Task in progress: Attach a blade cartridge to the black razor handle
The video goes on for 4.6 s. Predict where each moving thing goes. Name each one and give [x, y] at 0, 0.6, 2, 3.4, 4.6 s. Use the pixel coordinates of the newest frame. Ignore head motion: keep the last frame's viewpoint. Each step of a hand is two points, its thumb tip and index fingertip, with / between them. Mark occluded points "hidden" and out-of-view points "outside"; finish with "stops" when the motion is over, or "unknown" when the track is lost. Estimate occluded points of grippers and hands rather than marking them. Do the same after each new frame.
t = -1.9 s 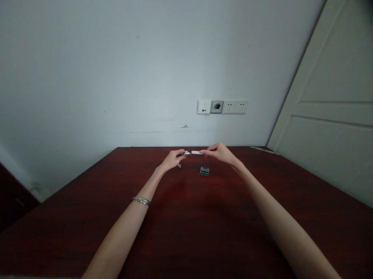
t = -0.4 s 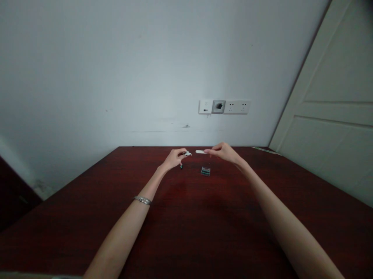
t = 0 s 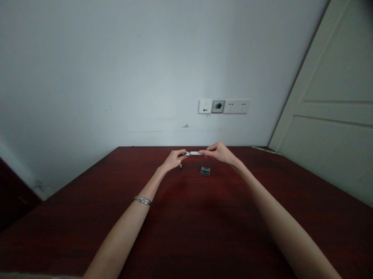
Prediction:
black and silver razor handle: [186, 154] [184, 152] [192, 158] [192, 164] [192, 162]
white toothbrush: [200, 153] [206, 147] [207, 144] [199, 151] [198, 151]
left hand: [187, 157]/[188, 158] [190, 158]/[187, 156] [196, 165]/[194, 163] [198, 168]/[196, 169] [196, 166]/[196, 166]
right hand: [200, 152]/[205, 160] [206, 146]/[213, 153] [206, 142]/[210, 151] [199, 152]/[201, 155] [198, 151]/[198, 154]

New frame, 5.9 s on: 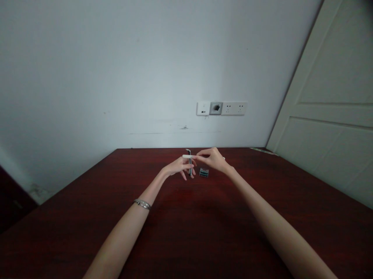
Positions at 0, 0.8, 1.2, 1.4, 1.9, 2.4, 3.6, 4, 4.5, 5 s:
black and silver razor handle: [191, 163] [183, 157] [184, 157] [185, 157] stops
white toothbrush: [195, 157] [201, 150] [201, 149] [200, 152] [202, 150] [201, 150] [201, 151] [199, 148] [202, 162] [203, 162]
left hand: [195, 166]/[195, 166] [189, 161]/[182, 161] [190, 160]/[184, 161] [190, 160]/[185, 162] [189, 159]/[185, 162] [189, 159]/[185, 162] [188, 157]/[189, 155] [189, 157]/[188, 157] [191, 157]/[190, 160] [192, 158]/[189, 160]
right hand: [195, 156]/[196, 159] [201, 149]/[203, 155] [200, 150]/[201, 156] [200, 153]/[200, 156] [201, 150]/[202, 154] [200, 150]/[201, 155] [204, 151]/[198, 150] [198, 147]/[195, 148] [196, 152]/[196, 154] [195, 151]/[196, 155]

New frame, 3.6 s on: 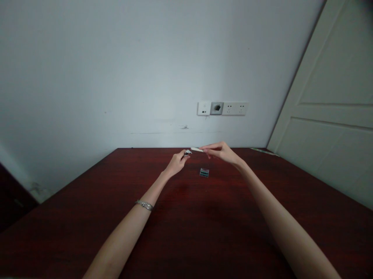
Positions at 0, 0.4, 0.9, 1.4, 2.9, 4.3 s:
white toothbrush: [202, 150] [200, 148] [204, 162] [204, 162] [202, 162] [208, 158]
right hand: [205, 151]/[199, 150] [199, 147]/[196, 148] [197, 151]/[197, 153] [197, 151]/[197, 154] [197, 151]/[194, 153] [201, 148]/[200, 149]

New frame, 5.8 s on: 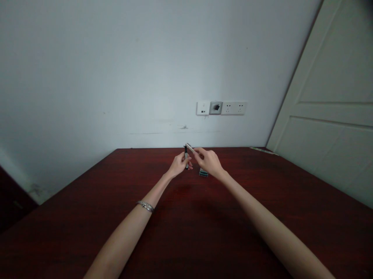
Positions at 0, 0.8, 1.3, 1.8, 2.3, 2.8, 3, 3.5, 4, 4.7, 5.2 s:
black and silver razor handle: [186, 157] [187, 156] [187, 157] [187, 157] [185, 157] [178, 152] [176, 150] [178, 151] [179, 153] [180, 154] [180, 155]
white toothbrush: [195, 155] [199, 160] [192, 155] [190, 153] [196, 161] [202, 158] [203, 162] [198, 179] [195, 186] [193, 183] [193, 183]
left hand: [191, 158]/[189, 159] [192, 157]/[191, 159] [193, 156]/[190, 160] [193, 159]/[190, 161] [191, 158]/[189, 160] [184, 152]/[182, 154] [182, 150]/[180, 152] [184, 150]/[182, 152] [184, 152]/[182, 154] [185, 153]/[183, 155] [186, 155]/[184, 157]
right hand: [194, 154]/[192, 152] [194, 149]/[191, 154] [192, 157]/[189, 146] [191, 164]/[188, 148] [191, 154]/[186, 151] [195, 152]/[194, 153] [197, 155]/[197, 159] [194, 171]/[195, 172] [191, 175]/[190, 176] [196, 165]/[197, 165] [205, 171]/[204, 171]

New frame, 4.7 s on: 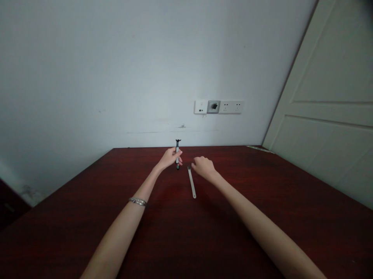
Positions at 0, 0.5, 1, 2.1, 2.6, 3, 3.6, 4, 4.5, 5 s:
razor blade cartridge: [202, 169] [202, 169] [202, 169] [201, 170] [200, 169] [200, 170] [194, 158] [191, 157] stops
right hand: [194, 164]/[195, 164] [203, 170]/[202, 170] [203, 177]/[204, 172] [203, 172]/[201, 172] [202, 171]/[200, 171] [202, 170]/[201, 172] [195, 156]/[194, 159] [192, 155]/[190, 157] [191, 158]/[189, 156] [193, 155]/[191, 153]

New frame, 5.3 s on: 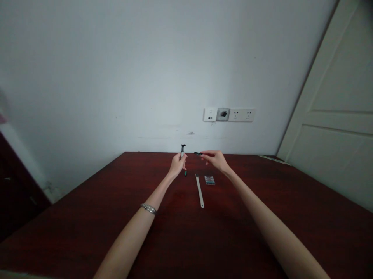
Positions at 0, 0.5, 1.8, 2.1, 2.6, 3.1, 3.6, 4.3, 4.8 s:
black and silver razor handle: [182, 154] [188, 158] [199, 164] stops
left hand: [187, 155]/[187, 158] [190, 157]/[191, 158] [202, 169]/[200, 168] stops

